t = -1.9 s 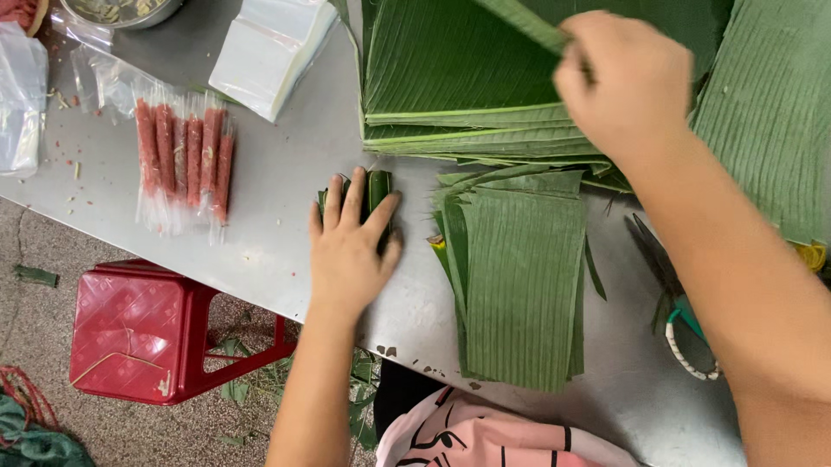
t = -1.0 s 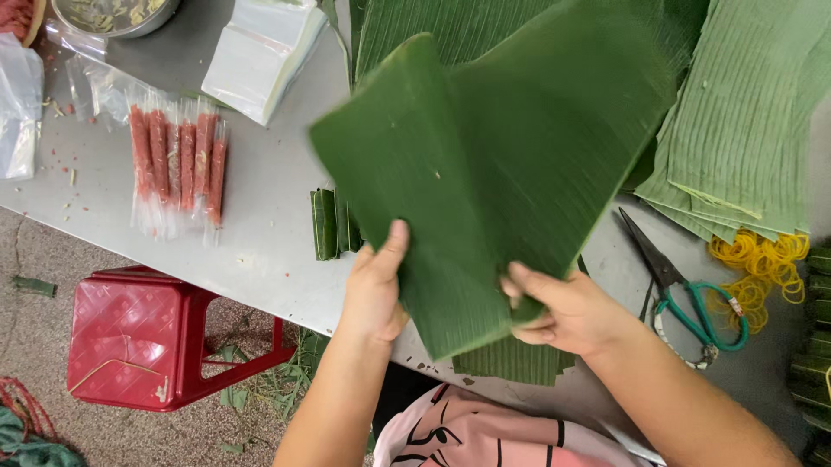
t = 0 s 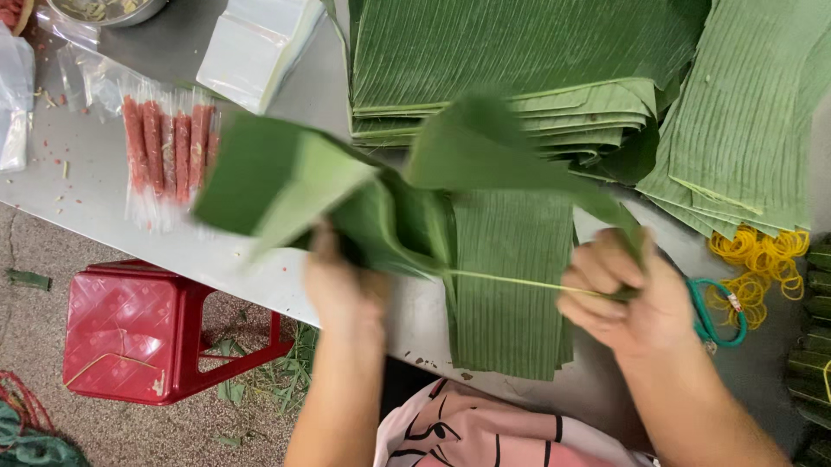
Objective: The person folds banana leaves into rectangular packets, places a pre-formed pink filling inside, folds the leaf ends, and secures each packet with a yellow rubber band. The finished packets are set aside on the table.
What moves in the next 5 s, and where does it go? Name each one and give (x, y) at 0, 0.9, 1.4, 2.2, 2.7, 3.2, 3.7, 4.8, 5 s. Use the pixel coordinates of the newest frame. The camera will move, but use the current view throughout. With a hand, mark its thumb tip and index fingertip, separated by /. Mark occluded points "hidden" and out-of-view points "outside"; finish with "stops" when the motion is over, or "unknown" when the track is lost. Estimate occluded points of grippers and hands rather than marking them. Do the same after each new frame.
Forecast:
dark green banana leaf: (377, 195) (231, 232) (102, 313) (90, 348) (754, 76) (775, 88) stops
ribbed dark green banana leaf: (519, 45) (519, 45) (519, 45) (519, 45) (519, 45) (519, 45) (504, 44) (614, 139) (499, 167)
left hand: (335, 212)/(356, 190) (253, 252)/(276, 222) (114, 324)/(127, 284) (23, 361)/(51, 319) (395, 294)/(380, 250) (432, 288)/(431, 256) (349, 228)/(418, 211) (291, 212)/(307, 199) (380, 235)/(406, 226)
right hand: (636, 237)/(628, 289) (694, 213)/(685, 239) (564, 231)/(527, 219) (464, 362)/(437, 339) (742, 172)/(761, 160) (621, 100)/(650, 68) (531, 131)/(518, 116) (650, 268)/(618, 269) (494, 307)/(499, 286)

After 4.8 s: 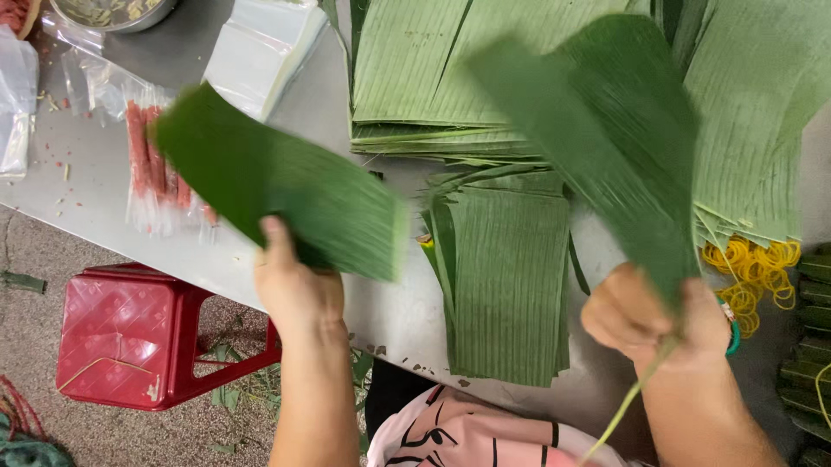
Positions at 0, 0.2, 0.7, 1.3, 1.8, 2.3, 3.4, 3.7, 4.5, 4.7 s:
ribbed dark green banana leaf: (604, 149) (492, 175) (437, 208) (438, 209) (368, 237) (113, 360) (731, 99) stops
split pale green banana leaf: (435, 58) (435, 58) (435, 58) (435, 58) (435, 58) (435, 58) (435, 58) (465, 54) (612, 126) (736, 123)
left hand: (288, 218)/(304, 204) (375, 241)/(402, 232) (356, 243)/(372, 225) (446, 274)/(448, 249) (348, 257)/(369, 234) (61, 388)/(46, 343) (438, 287)/(448, 266) (435, 284)/(448, 264) (280, 235)/(289, 216) (375, 247)/(386, 262)
right hand: (640, 275)/(608, 276) (488, 312)/(494, 292) (567, 259)/(570, 306) (498, 291)/(491, 269) (629, 237)/(604, 269) (446, 378)/(442, 308) (437, 112)/(449, 74) (447, 125)/(460, 96) (689, 207)/(687, 187) (801, 204)/(772, 149)

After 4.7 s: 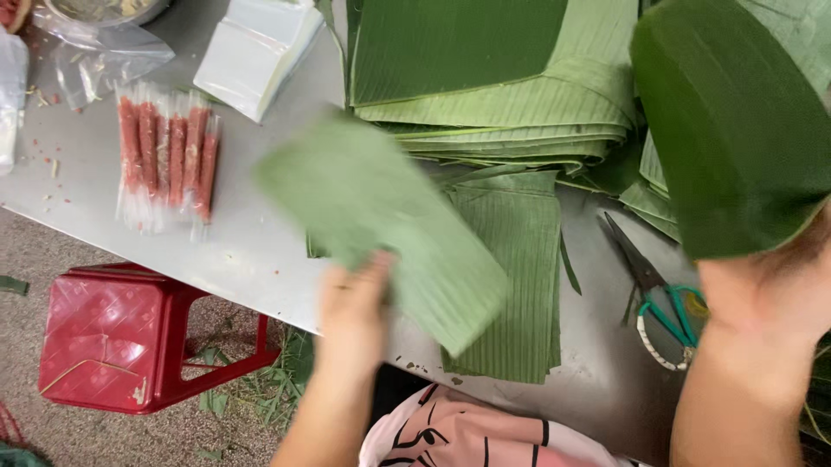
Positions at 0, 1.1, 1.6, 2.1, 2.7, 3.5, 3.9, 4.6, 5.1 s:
split pale green banana leaf: (734, 130) (272, 281) (452, 222) (712, 92) stops
broad two-tone banana leaf: (454, 45) (454, 45) (454, 45) (454, 45) (475, 13) (517, 114) (537, 87) (484, 174) (526, 187)
narrow banana leaf strips: hidden hidden hidden (357, 308) (288, 336) (368, 251) (341, 261) (330, 267) (394, 268)
left hand: (374, 247)/(385, 263) (325, 237)/(350, 225) (445, 256)/(444, 238) (366, 344)/(367, 312) (271, 315)/(285, 299) (425, 282)/(390, 225) (335, 248)/(350, 232) (308, 262)/(335, 247) (357, 237)/(407, 223)
right hand: (795, 212)/(767, 157) (726, 272)/(699, 291) (526, 269)/(513, 254) (749, 105)/(780, 78) (549, 41)/(552, 40) (466, 205)/(445, 207) (544, 159)/(521, 160) (485, 253)/(461, 277) (543, 280)/(533, 267)

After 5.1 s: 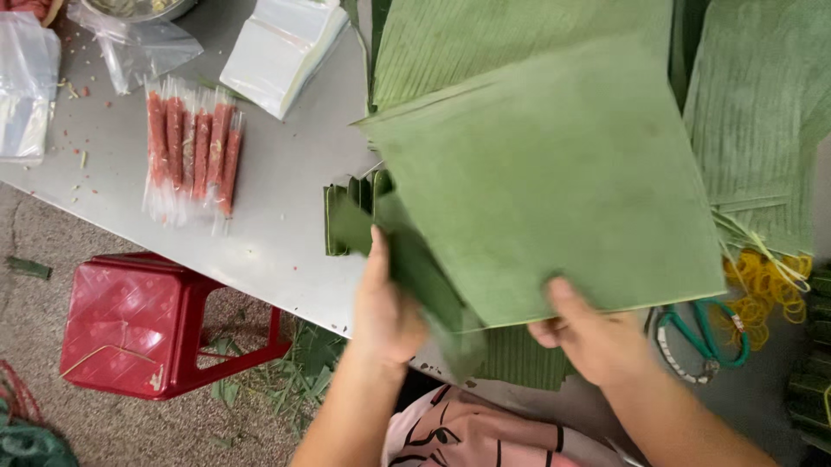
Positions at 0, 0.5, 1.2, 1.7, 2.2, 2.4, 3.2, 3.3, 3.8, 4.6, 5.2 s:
broad two-tone banana leaf: (545, 188) (498, 229) (423, 212) (322, 200) (400, 248) (523, 288) (529, 285) stops
pale green banana leaf sheet: (506, 29) (506, 29) (506, 29) (506, 29) (506, 29) (506, 29) (539, 36) (549, 9) (587, 122) (649, 150) (569, 162)
narrow banana leaf strips: (409, 266) (350, 238) (325, 235) (256, 264) (328, 234) (441, 234) (363, 346) (359, 332) (428, 229) (321, 207) (434, 248)
left hand: (373, 234)/(422, 221) (417, 237)/(411, 215) (365, 233)/(380, 219) (352, 248)/(345, 229) (399, 258)/(401, 240) (478, 277)/(466, 243) (393, 376)/(405, 351) (389, 366)/(398, 336) (416, 246)/(438, 222) (351, 200)/(369, 188) (422, 234)/(442, 224)
right hand: (560, 283)/(550, 269) (566, 274)/(558, 279) (577, 334)/(563, 366) (618, 275)/(610, 262) (790, 214)/(766, 216) (761, 213)/(710, 229) (495, 66)/(494, 50) (582, 0)/outside (552, 239)/(528, 222) (675, 205)/(666, 191) (654, 186)/(642, 202)

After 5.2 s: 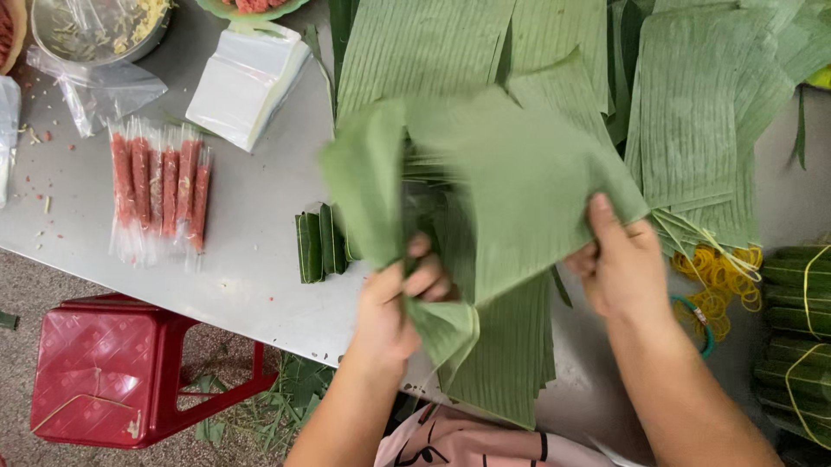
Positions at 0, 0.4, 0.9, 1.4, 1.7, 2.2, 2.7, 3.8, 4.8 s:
broad two-tone banana leaf: (504, 350) (504, 350) (504, 350) (504, 350) (504, 350) (504, 350) (504, 350) (504, 350) (510, 301)
pale green banana leaf sheet: (526, 182) (549, 82) (532, 63) stops
narrow banana leaf strips: (403, 272) (144, 343) (496, 359) (497, 372) (520, 299) (486, 305) (488, 307) (495, 304) (493, 328)
plastic-wrapped pink meat stick: (186, 188) (186, 188) (186, 188) (186, 188) (186, 188) (192, 166) (462, 305) hidden hidden
left hand: (389, 259)/(408, 249) (103, 368)/(80, 306) (439, 310)/(476, 308) (497, 381)/(492, 368) (376, 269)/(375, 255) (210, 174)/(189, 176) (439, 305)/(442, 282) (488, 329)/(490, 312) (480, 374)/(489, 350)
right hand: (604, 200)/(595, 214) (577, 123)/(567, 155) (504, 357)/(471, 327) (501, 351)/(524, 339) (539, 340)/(529, 307) (494, 359)/(466, 331) (500, 334)/(501, 302) (517, 347)/(510, 323) (518, 385)/(513, 337)

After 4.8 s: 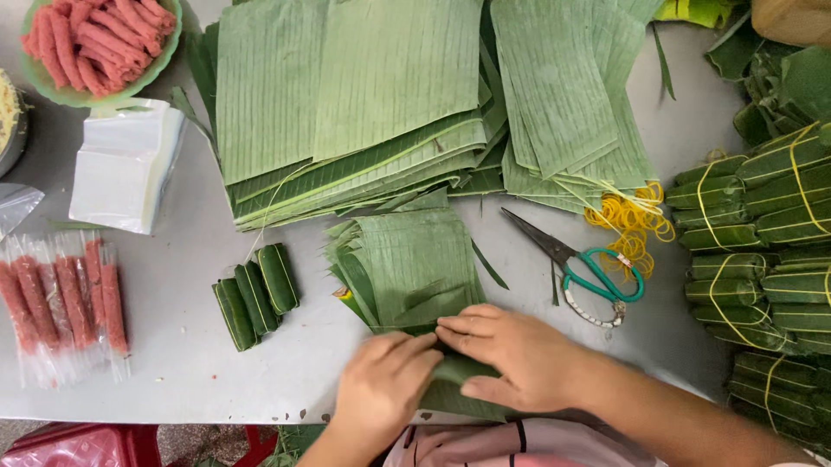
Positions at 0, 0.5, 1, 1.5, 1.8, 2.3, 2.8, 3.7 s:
broad two-tone banana leaf: (426, 305) (426, 310) (427, 316) (432, 327) (428, 302) (412, 279) (391, 252) (452, 324)
left hand: (432, 381)/(433, 356) (426, 329)/(423, 315) (424, 327)/(418, 317) (428, 344)/(421, 322) (420, 322)/(417, 300) (412, 304)/(403, 283) (393, 273)/(379, 238) (445, 337)/(442, 288)
right hand: (465, 379)/(447, 335) (451, 378)/(443, 352) (459, 370)/(451, 350) (450, 346)/(445, 319) (451, 337)/(436, 314) (444, 309)/(423, 285) (415, 269)/(395, 239) (470, 377)/(450, 304)

